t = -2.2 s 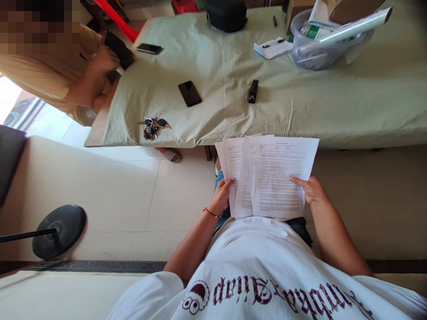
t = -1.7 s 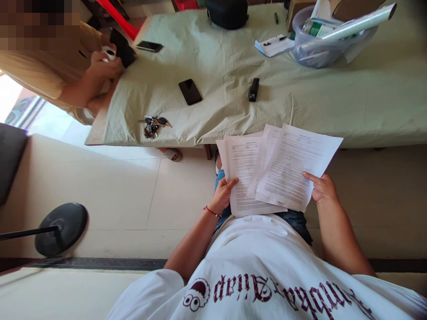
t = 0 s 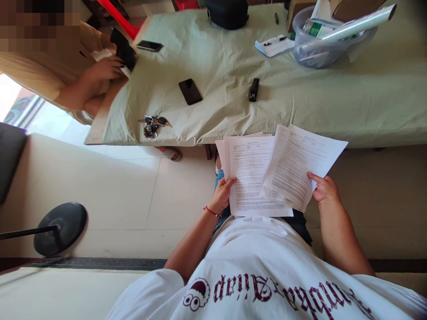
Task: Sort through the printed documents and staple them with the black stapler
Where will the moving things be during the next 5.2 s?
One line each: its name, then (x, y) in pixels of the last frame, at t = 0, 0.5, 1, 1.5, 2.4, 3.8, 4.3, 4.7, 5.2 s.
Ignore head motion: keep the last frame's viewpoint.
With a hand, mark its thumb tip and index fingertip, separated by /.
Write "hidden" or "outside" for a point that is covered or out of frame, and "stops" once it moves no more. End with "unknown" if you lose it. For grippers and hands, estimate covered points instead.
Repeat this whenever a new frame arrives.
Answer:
stack of printed documents: (275, 172) (275, 173) (275, 172) (274, 172) (264, 175) (268, 174) (261, 172) (261, 172) (258, 170)
left hand: (239, 178)/(239, 177) (239, 178)/(239, 177) (239, 178)/(239, 177) (239, 178)/(240, 177) (241, 178)/(241, 175) (237, 175)/(238, 176) (238, 176)/(240, 175) (234, 173)/(238, 177) (232, 172)/(238, 174)
right hand: (305, 173)/(311, 169) (305, 173)/(310, 168) (305, 173)/(310, 168) (304, 173)/(307, 169) (288, 175)/(289, 170) (292, 175)/(296, 170) (278, 170)/(281, 163) (281, 167)/(285, 163) (277, 165)/(281, 163)

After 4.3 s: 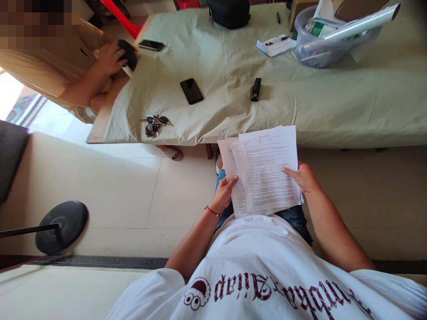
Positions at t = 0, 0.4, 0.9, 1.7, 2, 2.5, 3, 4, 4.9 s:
stack of printed documents: (262, 172) (262, 171) (259, 170) (263, 171) (264, 170) (256, 175) (253, 173) (256, 171) outside
left hand: (239, 175)/(241, 175) (235, 173)/(239, 176) (233, 172)/(239, 174) (236, 173)/(240, 175) (236, 173)/(240, 175) (236, 173)/(241, 174) (242, 182)/(242, 177) (239, 183)/(242, 177) (248, 57)/(244, 53)
right hand: (279, 170)/(282, 163) (282, 167)/(286, 163) (279, 165)/(282, 163) (290, 167)/(294, 167) (293, 165)/(296, 165) (275, 166)/(276, 169) (271, 168)/(275, 158) (276, 174)/(269, 169) (283, 69)/(291, 48)

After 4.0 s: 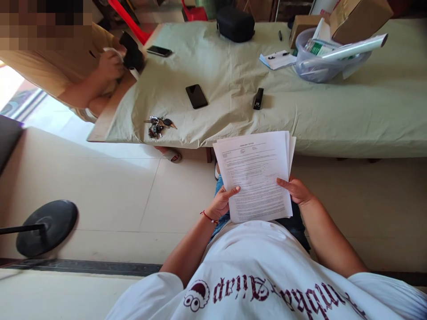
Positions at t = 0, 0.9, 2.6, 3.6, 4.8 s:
stack of printed documents: (257, 176) (302, 19) (278, 74) (266, 122) (260, 130)
left hand: (240, 187)/(242, 181) (254, 71)/(250, 67) (254, 103)/(254, 109) (252, 95)/(255, 110) (262, 101)/(261, 118)
right hand: (276, 179)/(269, 174) (286, 83)/(293, 65) (279, 103)/(277, 100) (285, 104)/(281, 111) (276, 102)/(271, 106)

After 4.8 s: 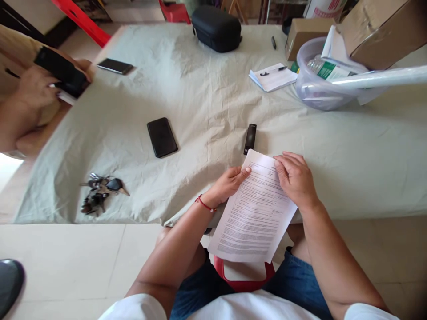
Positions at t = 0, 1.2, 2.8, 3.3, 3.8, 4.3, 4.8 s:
stack of printed documents: (254, 209) (269, 202) (272, 207) (273, 205) (265, 209) (250, 201) (255, 200)
black stapler: (250, 139) (250, 139) (249, 146) (249, 149) (250, 140) stops
left hand: (256, 167)/(254, 184) (242, 168)/(239, 173) (243, 172)/(240, 176) (244, 171)/(242, 176) (239, 174)/(237, 179) (235, 179)/(230, 181) (218, 165)/(218, 167)
right hand: (277, 161)/(269, 159) (257, 150)/(264, 159) (240, 135)/(237, 130) (242, 137)/(237, 130) (244, 121)/(247, 117) (312, 178)/(297, 172) (284, 188)/(280, 191)

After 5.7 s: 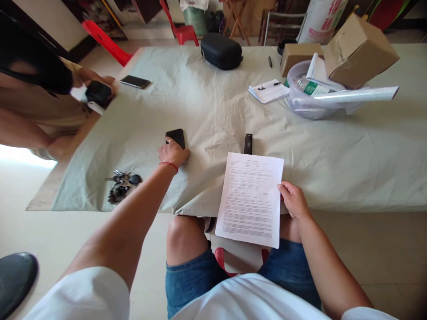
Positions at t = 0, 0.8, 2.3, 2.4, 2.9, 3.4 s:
stack of printed documents: (251, 197) (250, 198) (259, 163) (259, 165) (261, 164) (263, 164)
black smartphone: (175, 142) (180, 149) stops
left hand: (187, 152)/(166, 139) (189, 152)/(173, 144) (232, 157)/(233, 163) (220, 155)/(223, 161) (187, 155)/(185, 151) (181, 157)/(181, 155)
right hand: (276, 184)/(273, 188) (277, 184)/(273, 188) (280, 150)/(280, 152) (279, 152)/(278, 155) (284, 154)/(282, 157) (285, 154)/(284, 156)

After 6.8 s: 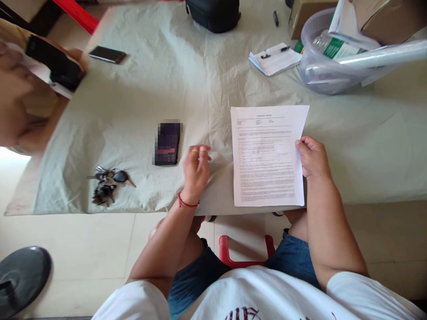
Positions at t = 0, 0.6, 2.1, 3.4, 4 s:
stack of printed documents: (269, 156) (271, 158) (260, 156) stops
left hand: (209, 147)/(217, 153) (242, 152)/(247, 160) (237, 147)/(234, 149) stops
right hand: (294, 141)/(294, 144) (295, 142)/(297, 146) (289, 150)/(293, 148) unknown

